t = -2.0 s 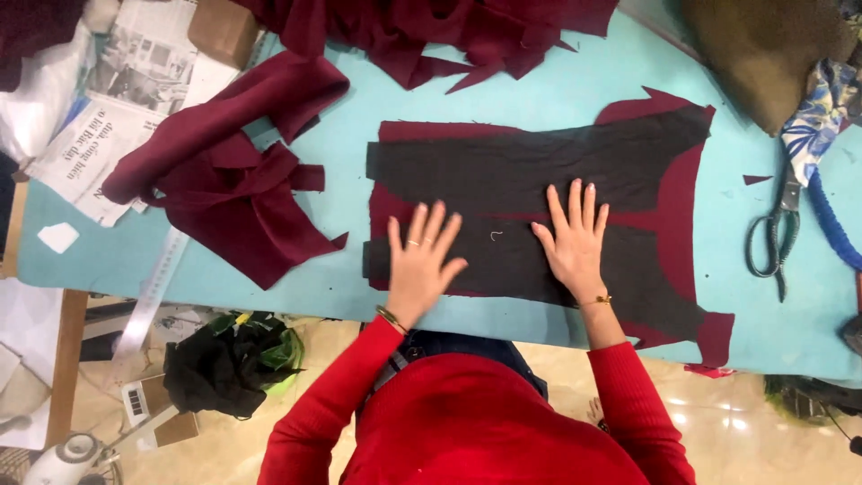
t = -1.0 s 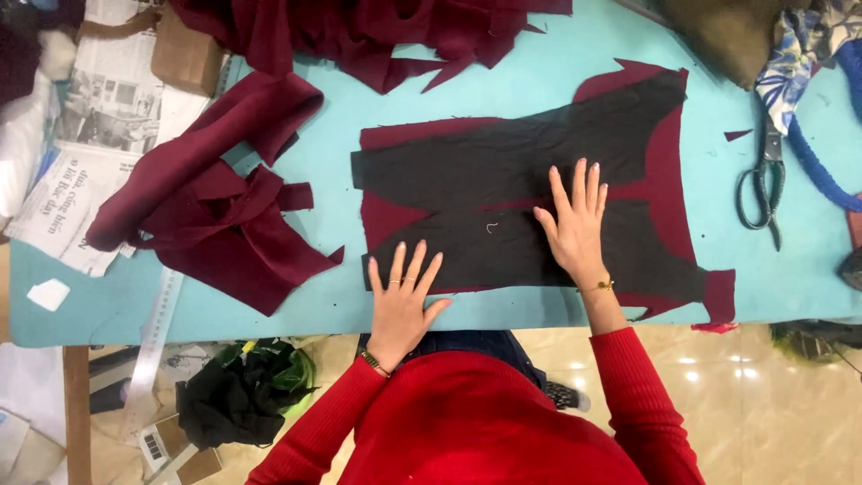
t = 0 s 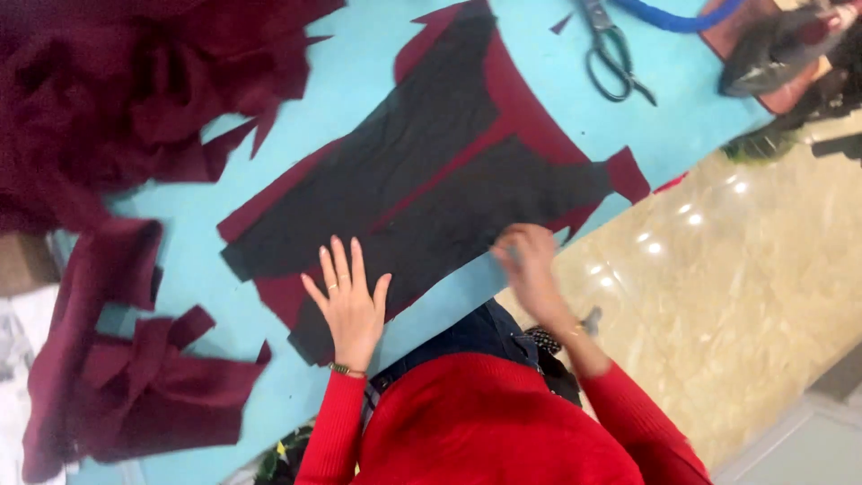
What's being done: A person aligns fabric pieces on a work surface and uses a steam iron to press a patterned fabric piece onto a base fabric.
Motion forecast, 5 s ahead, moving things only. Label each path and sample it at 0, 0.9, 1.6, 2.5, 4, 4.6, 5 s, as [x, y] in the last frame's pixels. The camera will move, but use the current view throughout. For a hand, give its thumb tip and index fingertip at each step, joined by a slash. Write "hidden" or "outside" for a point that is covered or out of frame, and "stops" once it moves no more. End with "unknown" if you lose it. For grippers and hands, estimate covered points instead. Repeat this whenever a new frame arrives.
left hand: [388, 275]/[356, 241] [547, 195]/[532, 149] [557, 205]/[539, 171] [571, 214]/[570, 170] [529, 205]/[507, 165] [478, 221]/[445, 195] [370, 282]/[326, 276]
right hand: [493, 248]/[499, 249] [605, 196]/[610, 165] [608, 201]/[602, 188] [610, 203]/[607, 189] [582, 203]/[587, 160] [501, 207]/[499, 164] [503, 207]/[500, 166]

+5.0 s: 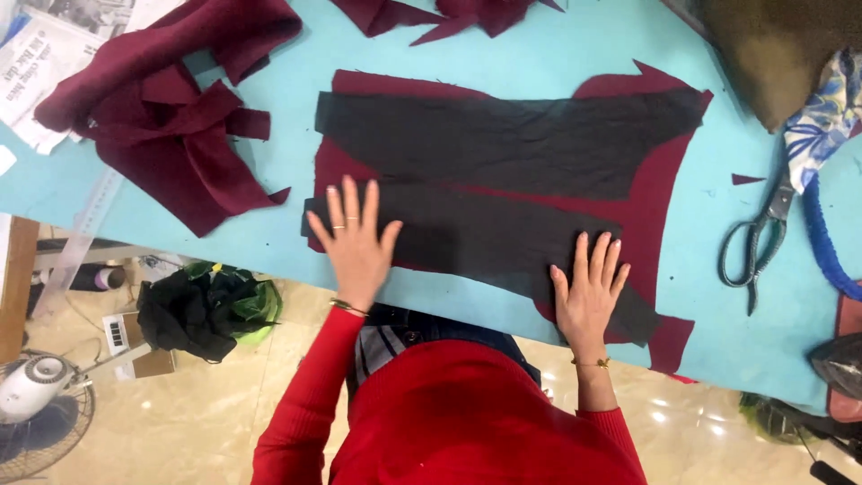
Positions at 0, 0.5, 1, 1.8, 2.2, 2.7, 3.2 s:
black fabric piece: [512, 141] [512, 141] [512, 141] [507, 149] [505, 146] [500, 141] [369, 195]
left hand: [400, 221]/[374, 183] [433, 235]/[416, 189] [427, 233]/[418, 191] [382, 169]/[384, 159] [368, 109]/[360, 93] [369, 96]/[358, 96] [381, 130]/[390, 102]

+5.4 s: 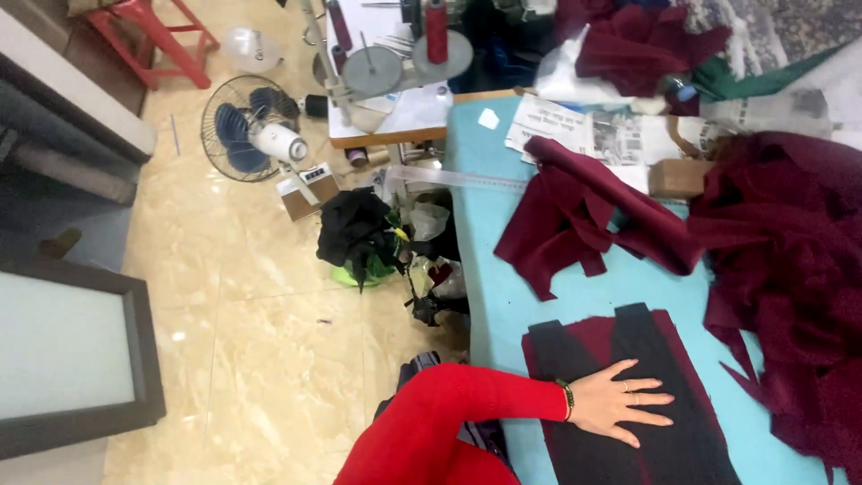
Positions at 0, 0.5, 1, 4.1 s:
left hand: [635, 445]/[670, 420] [638, 430]/[672, 405] [650, 438]/[680, 410] outside

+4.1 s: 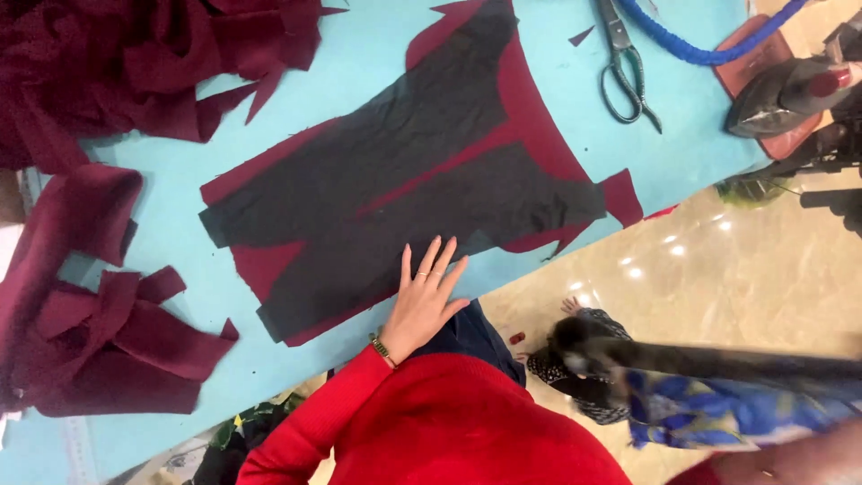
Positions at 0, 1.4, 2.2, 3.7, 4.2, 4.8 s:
blue and white floral cloth: [734, 404] [592, 262] [615, 316] [609, 304] [593, 317] [552, 328]
left hand: [471, 299]/[467, 257] [556, 257]/[562, 214] [620, 310]/[618, 308] [617, 280]/[604, 291] [598, 326]/[580, 304] [511, 326]/[516, 315]
right hand: outside/[827, 346] [606, 213]/[610, 199] [655, 273]/[661, 260] [617, 304]/[613, 260] [620, 286]/[613, 291] [576, 310]/[575, 270]

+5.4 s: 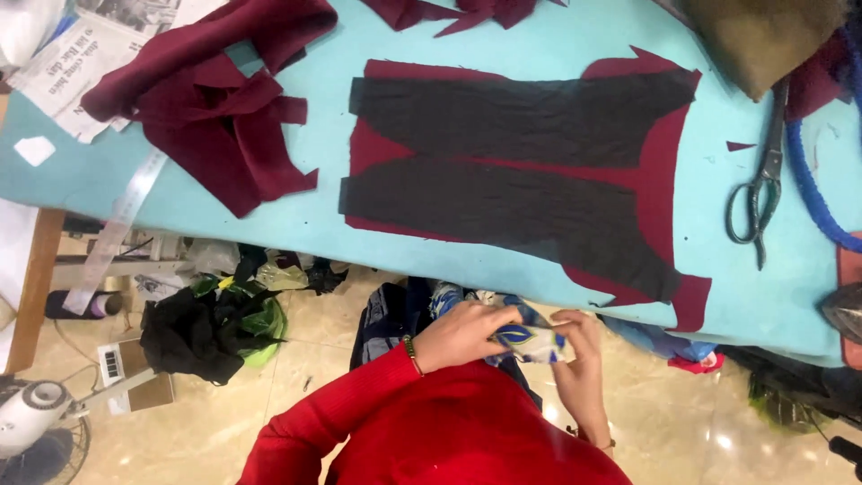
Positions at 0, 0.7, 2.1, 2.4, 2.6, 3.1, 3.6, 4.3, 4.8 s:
blue and white floral cloth: [525, 337] [531, 330] [538, 348] [554, 361] [552, 377] [578, 271] [564, 236] [527, 235] [527, 235]
steam iron with red handle: [843, 314] [843, 314] [843, 314] [843, 314] [843, 314] [843, 314] [843, 314] outside [786, 315]
left hand: [511, 344]/[520, 325] [466, 306]/[465, 302] [399, 294]/[426, 285] [416, 299]/[416, 291] [425, 332]/[415, 299] [476, 163]/[493, 155] [488, 160]/[498, 128] [647, 288]/[659, 242] [604, 285]/[588, 243]
right hand: [545, 342]/[546, 340] [643, 341]/[622, 335] [759, 420]/[719, 396] [800, 475]/[757, 445] outside outside/[847, 276] [746, 209]/[755, 208] outside outside

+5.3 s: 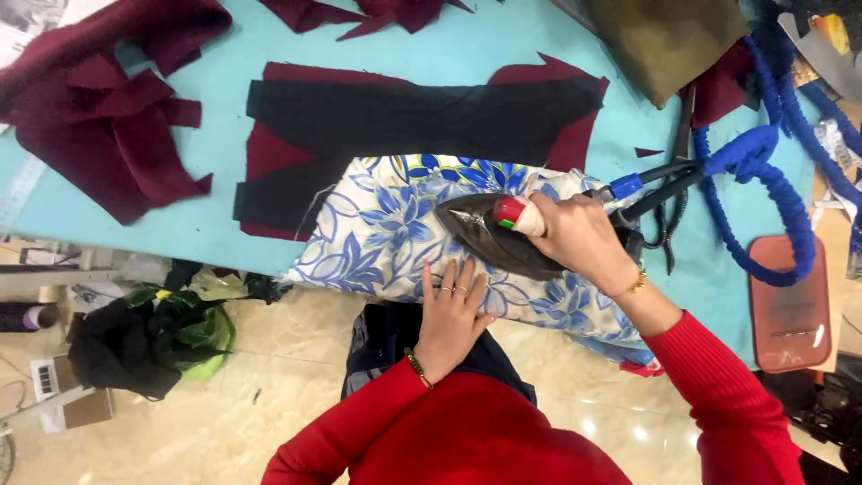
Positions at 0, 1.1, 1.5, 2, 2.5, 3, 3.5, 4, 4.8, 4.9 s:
blue and white floral cloth: [438, 242] [438, 242] [438, 242] [438, 242] [438, 242] [438, 242] [438, 242] [449, 269] [437, 262] [437, 262]
steam iron with red handle: [509, 232] [498, 234] [503, 235] [539, 276] [545, 284] [457, 232] [417, 228] [391, 240] [396, 235] [416, 237]
left hand: [497, 315]/[484, 275] [460, 285]/[445, 250] [446, 277]/[432, 249] [444, 279]/[433, 249] [436, 283]/[432, 248] [424, 284]/[401, 247] [366, 279]/[334, 261] [306, 275]/[295, 280] [356, 261]/[337, 241] [369, 263]/[354, 239]
right hand: [527, 230]/[538, 210] [494, 226]/[492, 201] [498, 222]/[501, 206] [543, 272]/[544, 257] [546, 286]/[547, 258] [445, 229]/[451, 204] [393, 221]/[402, 199] [364, 237]/[373, 217] [367, 240]/[385, 210] [391, 242]/[408, 211]

